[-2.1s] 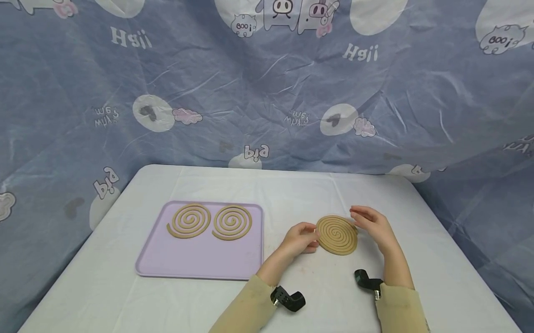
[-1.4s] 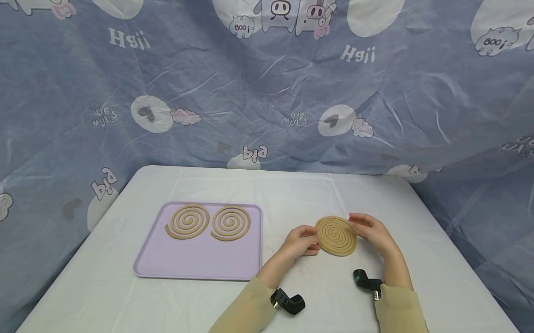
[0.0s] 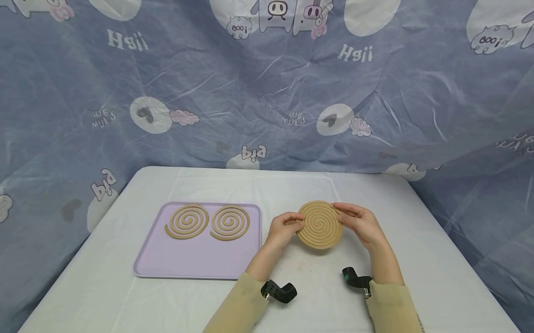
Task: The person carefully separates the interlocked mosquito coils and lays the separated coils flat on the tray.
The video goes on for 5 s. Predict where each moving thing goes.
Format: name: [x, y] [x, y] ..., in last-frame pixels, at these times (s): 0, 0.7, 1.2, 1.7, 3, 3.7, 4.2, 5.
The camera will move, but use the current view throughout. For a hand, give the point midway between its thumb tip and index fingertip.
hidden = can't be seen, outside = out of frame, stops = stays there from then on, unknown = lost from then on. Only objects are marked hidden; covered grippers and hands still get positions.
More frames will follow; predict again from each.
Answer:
tan spiral mosquito coil: [319, 225] [293, 212] [282, 212] [280, 208] [282, 211] [281, 209] stops
tan spiral mosquito coil: [319, 225] [293, 212] [282, 212] [280, 208] stops
left hand: [311, 222] [285, 205] [271, 205] [273, 205] [285, 206] [285, 206] [283, 210] [282, 209]
right hand: [340, 210] [316, 199] [304, 201] [300, 198] [292, 207] [290, 207] stops

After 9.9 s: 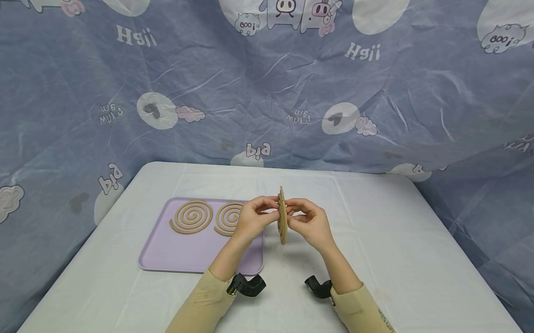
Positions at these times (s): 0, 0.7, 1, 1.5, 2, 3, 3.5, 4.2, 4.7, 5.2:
tan spiral mosquito coil: [282, 215] [282, 215] [282, 215] [282, 216] [283, 218] [281, 217] [280, 214] [277, 206] [274, 207] [264, 218]
tan spiral mosquito coil: [283, 215] [283, 215] [283, 215] [284, 216] [284, 218] [287, 219] [290, 216] [298, 207] [302, 206] [294, 222]
left hand: [287, 211] [286, 203] [286, 204] [286, 205] [287, 206] [290, 206] [283, 204] [275, 197] [271, 200] [266, 206]
right hand: [292, 212] [290, 209] [290, 209] [289, 209] [290, 208] [294, 207] [297, 204] [308, 197] [311, 197] [312, 210]

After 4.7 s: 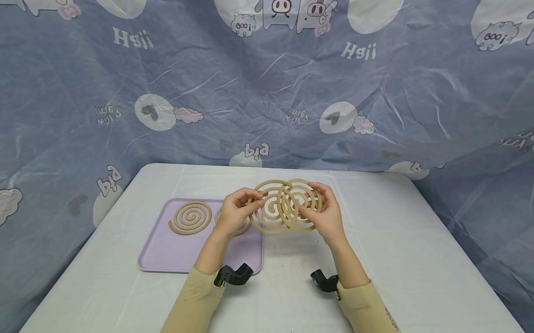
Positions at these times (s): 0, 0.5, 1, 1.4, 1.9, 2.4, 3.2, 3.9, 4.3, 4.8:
tan spiral mosquito coil: [272, 206] [262, 217] [264, 215] [265, 214] [264, 215] [266, 221] [262, 231] [263, 221] stops
tan spiral mosquito coil: [300, 205] [292, 221] [293, 217] [294, 216] [294, 216] [295, 222] [299, 231] [296, 222] stops
left hand: [269, 199] [264, 206] [267, 202] [267, 201] [267, 202] [268, 208] [268, 219] [266, 207] stops
right hand: [309, 196] [309, 209] [311, 205] [311, 203] [311, 202] [312, 207] [312, 216] [312, 206] [311, 204] [312, 209]

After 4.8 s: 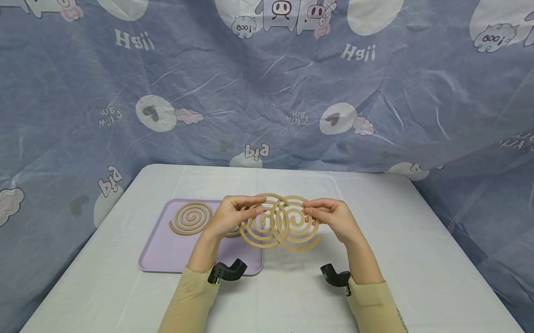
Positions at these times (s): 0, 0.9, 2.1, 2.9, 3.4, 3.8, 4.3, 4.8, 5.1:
tan spiral mosquito coil: [264, 221] [266, 223] [265, 209] [262, 209] [264, 213] [263, 233] [269, 211] [270, 212] [265, 225]
tan spiral mosquito coil: [296, 223] [297, 226] [298, 210] [291, 214] [295, 212] [296, 237] [288, 211] [292, 212] [297, 227]
left hand: [269, 206] [275, 205] [266, 191] [263, 193] [264, 199] [269, 219] [267, 198] [268, 200] [267, 211]
right hand: [311, 209] [312, 211] [317, 198] [310, 201] [312, 201] [308, 222] [305, 204] [309, 204] [311, 215]

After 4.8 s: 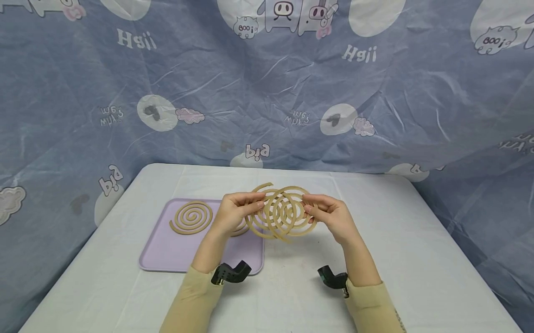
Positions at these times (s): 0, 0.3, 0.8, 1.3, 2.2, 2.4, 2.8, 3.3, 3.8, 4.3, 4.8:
tan spiral mosquito coil: [271, 212] [266, 225] [262, 234] [262, 209] [260, 211] [258, 208] [259, 204] [256, 199] [256, 195] [254, 195] [251, 194]
tan spiral mosquito coil: [293, 212] [298, 227] [298, 237] [301, 210] [300, 220] [299, 215] [302, 201] [302, 199] [307, 191] [304, 197] [301, 198]
left hand: [269, 200] [269, 211] [267, 218] [260, 197] [261, 199] [257, 195] [256, 196] [251, 193] [247, 192] [246, 191] [242, 190]
right hand: [310, 204] [312, 215] [312, 222] [318, 203] [317, 207] [318, 199] [324, 192] [326, 193] [333, 188] [330, 187] [328, 189]

